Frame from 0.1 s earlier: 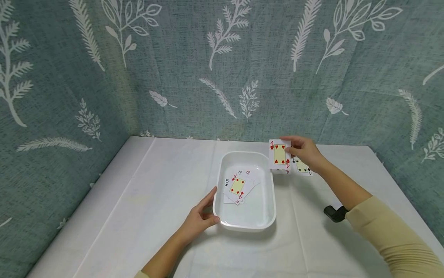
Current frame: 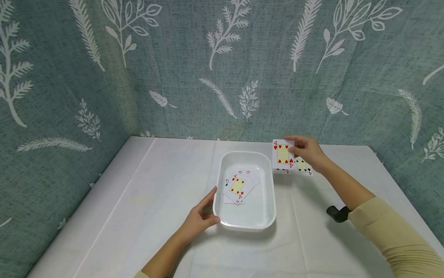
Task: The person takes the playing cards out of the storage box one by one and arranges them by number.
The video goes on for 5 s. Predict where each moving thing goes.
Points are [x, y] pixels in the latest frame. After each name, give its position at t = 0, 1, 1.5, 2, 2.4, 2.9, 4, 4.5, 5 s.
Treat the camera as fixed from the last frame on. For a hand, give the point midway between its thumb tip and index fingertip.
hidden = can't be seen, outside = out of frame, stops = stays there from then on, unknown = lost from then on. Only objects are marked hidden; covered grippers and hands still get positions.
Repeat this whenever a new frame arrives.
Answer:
four of hearts playing card: [283, 154] [313, 159] [324, 163] [325, 165] stops
right hand: [280, 144] [308, 149] [318, 153] [318, 156] [316, 157] [316, 159] [306, 152] [292, 151] [277, 153]

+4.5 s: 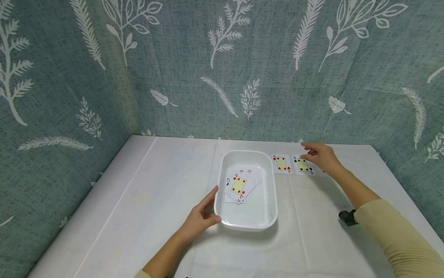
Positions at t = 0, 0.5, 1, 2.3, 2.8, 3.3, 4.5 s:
four of diamonds playing card: [239, 185] [239, 185] [239, 185] [239, 185] [239, 185] [238, 182] [240, 175]
right hand: [294, 150] [278, 152] [259, 158] [235, 183] [236, 184] [236, 176] [237, 165]

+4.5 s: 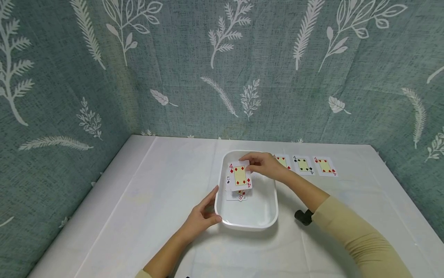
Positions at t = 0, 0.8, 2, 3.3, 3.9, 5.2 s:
four of diamonds playing card: [240, 175] [270, 159] [319, 153] [351, 165] [349, 165] [347, 169]
right hand: [237, 165] [268, 147] [315, 141] [346, 154] [347, 158] [335, 153]

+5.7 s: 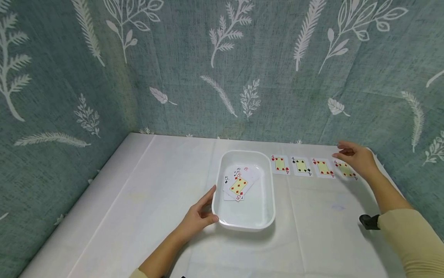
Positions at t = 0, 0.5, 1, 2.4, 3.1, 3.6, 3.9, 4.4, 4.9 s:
right hand: [328, 147] [318, 141] [301, 142] [244, 168] [232, 180] [235, 188] [234, 188] [232, 181] [231, 181]

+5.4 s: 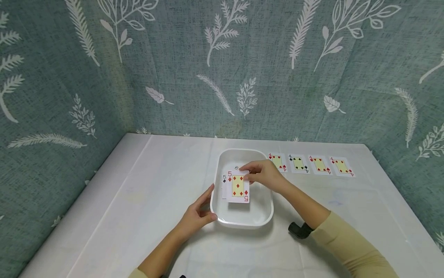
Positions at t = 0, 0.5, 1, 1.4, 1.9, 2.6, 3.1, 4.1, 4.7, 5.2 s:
five of diamonds playing card: [238, 186] [250, 181] [268, 178] [282, 177] [289, 182] [283, 189] [282, 190] stops
right hand: [236, 174] [248, 168] [267, 166] [281, 165] [289, 170] [281, 178] [278, 178] [278, 178] [276, 171] [269, 166]

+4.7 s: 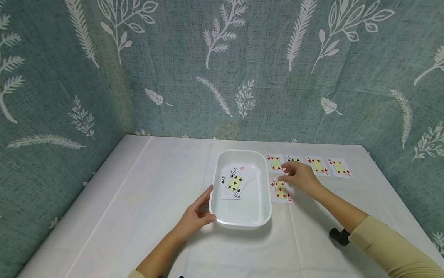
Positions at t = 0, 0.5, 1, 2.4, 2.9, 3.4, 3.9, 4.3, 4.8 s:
right hand: [274, 172] [267, 167] [254, 165] [229, 175] [230, 179] [228, 181] [226, 172] [226, 170] [237, 171]

